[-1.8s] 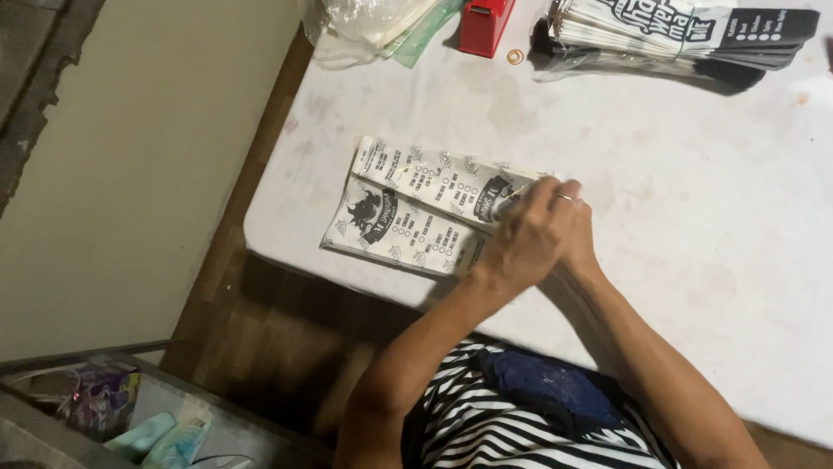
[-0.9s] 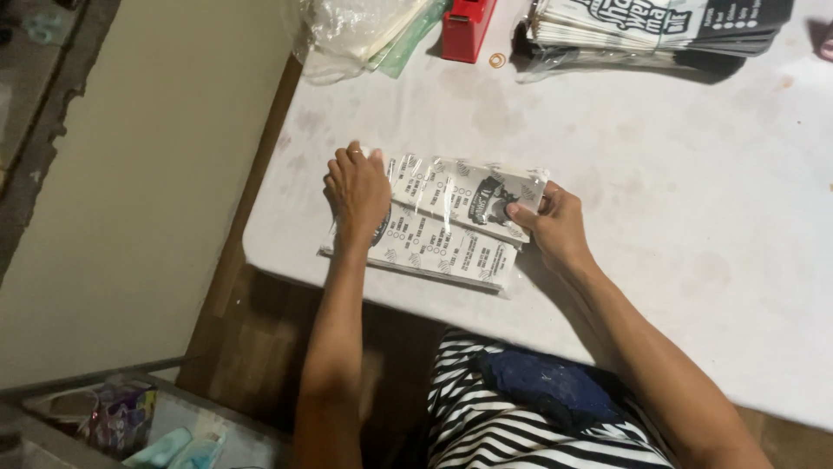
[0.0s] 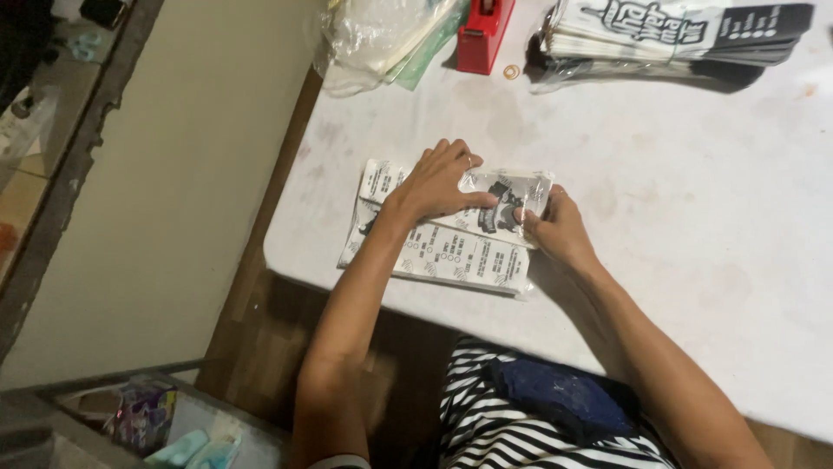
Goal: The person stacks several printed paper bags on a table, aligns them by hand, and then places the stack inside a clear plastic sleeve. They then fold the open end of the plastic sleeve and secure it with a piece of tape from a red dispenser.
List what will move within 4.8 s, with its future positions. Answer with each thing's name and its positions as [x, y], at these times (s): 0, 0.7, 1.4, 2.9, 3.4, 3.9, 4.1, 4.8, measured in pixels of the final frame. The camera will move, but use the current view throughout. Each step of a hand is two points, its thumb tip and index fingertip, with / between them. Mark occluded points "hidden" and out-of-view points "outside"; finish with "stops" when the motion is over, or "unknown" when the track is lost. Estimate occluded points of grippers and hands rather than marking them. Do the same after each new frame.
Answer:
stack of printed paper bags in clear plastic sleeve: [449, 228] [540, 151] [600, 185] [598, 178] [577, 230] [592, 218] [602, 206] [608, 191]
left hand: [502, 206]/[482, 168] [503, 114]/[489, 80] [552, 150]/[554, 64] [574, 145]/[595, 93] [526, 170]/[513, 173] [514, 178]/[511, 176] [517, 215]/[500, 194] [506, 166]/[477, 155]
right hand: [511, 207]/[525, 198] [618, 177]/[620, 112] [617, 237]/[637, 145] [629, 241]/[640, 210] [700, 223]/[735, 195] [661, 215]/[662, 221] [666, 226]/[699, 224] [686, 223]/[789, 172]

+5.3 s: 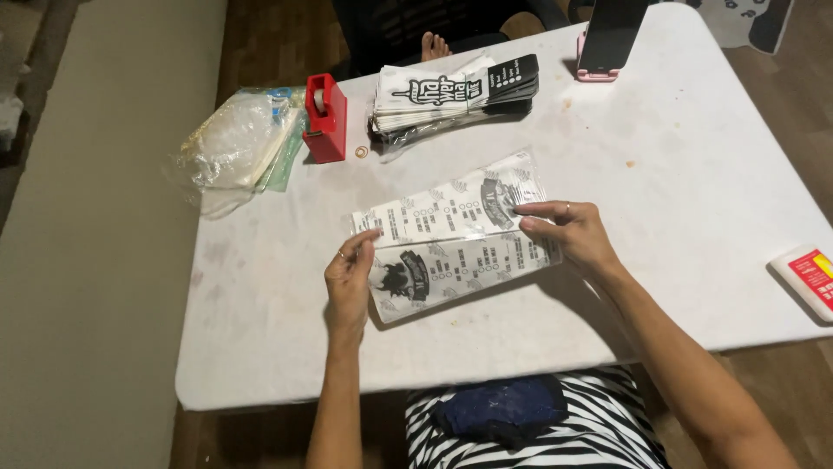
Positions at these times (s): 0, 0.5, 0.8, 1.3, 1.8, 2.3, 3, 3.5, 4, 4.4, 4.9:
stack of printed paper bags in clear plastic sleeve: [456, 240] [474, 270] [474, 252] [472, 258] [464, 250] [467, 257] [481, 257] [484, 259] [486, 254] [460, 219] [486, 223]
left hand: [374, 244]/[372, 224] [383, 280]/[371, 252] [386, 272]/[379, 266] [409, 248]/[378, 228] [443, 253]/[434, 223] [387, 238]/[361, 233] [387, 243]/[390, 253] [420, 264]/[389, 274] [424, 263]/[395, 259] [424, 239]/[395, 201] [442, 215]/[453, 177]
right hand: [518, 229]/[520, 207] [585, 279]/[557, 206] [563, 238]/[574, 238] [541, 218]/[554, 197] [470, 257]/[496, 200] [523, 211]/[529, 178] [542, 196]/[542, 183] [428, 240]/[427, 203] [443, 229]/[440, 210] [486, 208]/[491, 158] [543, 221]/[543, 178]

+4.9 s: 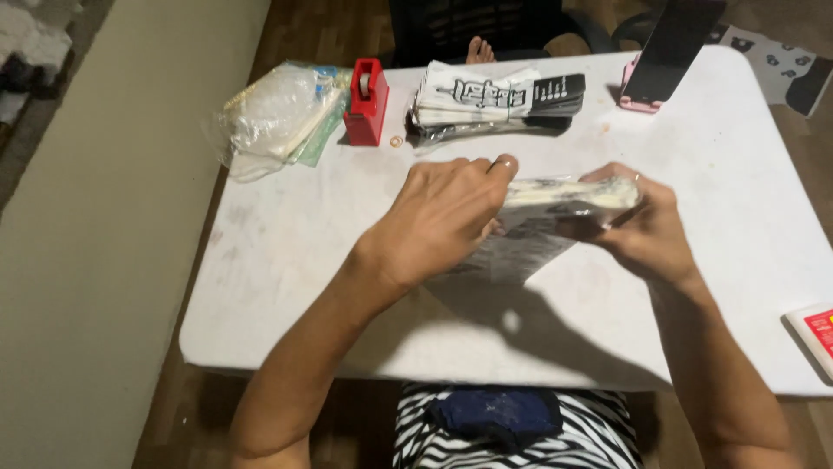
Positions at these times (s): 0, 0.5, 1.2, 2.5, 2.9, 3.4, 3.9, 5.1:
stack of printed paper bags in clear plastic sleeve: [523, 224] [531, 229] [499, 217] [421, 212] [427, 207] [422, 207] [456, 190] [492, 287]
left hand: [483, 210]/[501, 174] [500, 249]/[491, 148] [475, 198]/[467, 171] [413, 194]/[404, 159] [428, 187]/[422, 148] [432, 191]/[421, 155] [406, 123]/[398, 36] [121, 111]/[90, 86]
right hand: [579, 232]/[585, 190] [591, 225]/[600, 188] [567, 158]/[574, 132] [456, 193]/[433, 155] [487, 191]/[463, 146] [480, 176]/[491, 164] [456, 79]/[484, 90] [487, 175]/[477, 186]

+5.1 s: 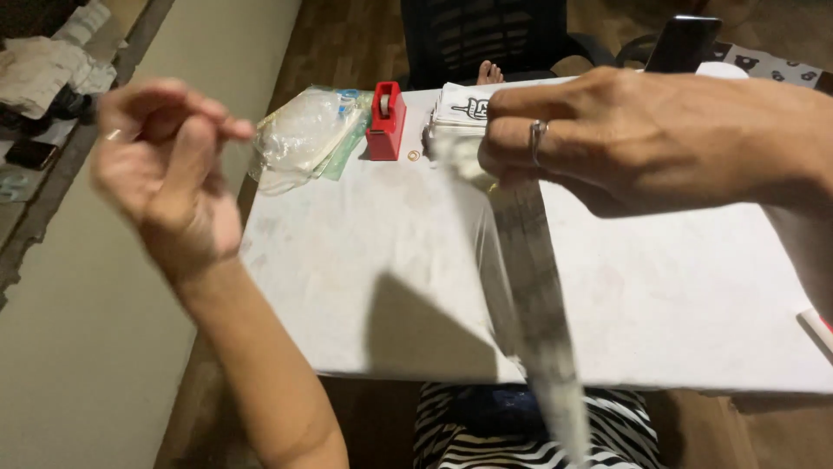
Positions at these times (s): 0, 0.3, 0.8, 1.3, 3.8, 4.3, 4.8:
stack of printed paper bags in clear plastic sleeve: [525, 267] [530, 209] [500, 183] [509, 165] hidden hidden [421, 254]
red tape dispenser: [385, 121] [385, 121] [385, 121] [385, 121] [380, 110] [393, 94] [615, 114]
left hand: [208, 119]/[186, 98] [362, 364]/[338, 329] [600, 314]/[525, 279] [568, 173]/[474, 138] unknown
right hand: [518, 167]/[510, 177] [540, 153]/[529, 139] [498, 103]/[520, 102] [519, 96]/[523, 101] [359, 150]/[394, 121] [389, 114]/[417, 86] [611, 159]/[665, 122]

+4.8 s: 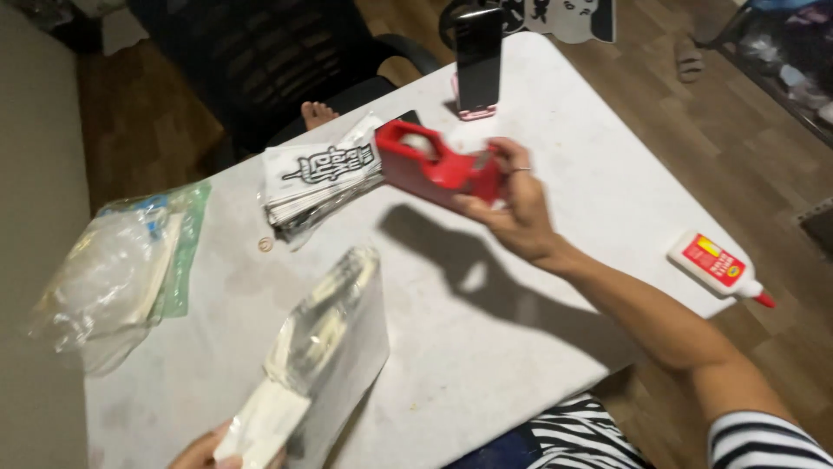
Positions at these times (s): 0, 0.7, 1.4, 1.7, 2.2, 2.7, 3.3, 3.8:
stack of printed paper bags in clear plastic sleeve: [319, 358] [515, 161] [507, 192] [502, 190] [501, 190] [503, 184] [496, 186] [448, 244]
red tape dispenser: [436, 167] [553, 59] [546, 62] stops
piece of clear tape: hidden hidden hidden hidden [585, 85] [574, 104] [583, 11] [403, 193]
left hand: [235, 465]/[235, 427] [455, 230]/[433, 207] [446, 240]/[419, 220] [446, 238]/[418, 217] [442, 234]/[413, 215] [443, 225]/[417, 210] [444, 212]/[417, 188] [389, 231]/[407, 181]
right hand: [457, 200]/[490, 143] [542, 87]/[584, 50] [594, 40]/[596, 86] [575, 87]/[582, 94] [586, 87]/[595, 95] [571, 106]/[582, 118] [601, 10]/[604, 11] [452, 186]/[405, 204]

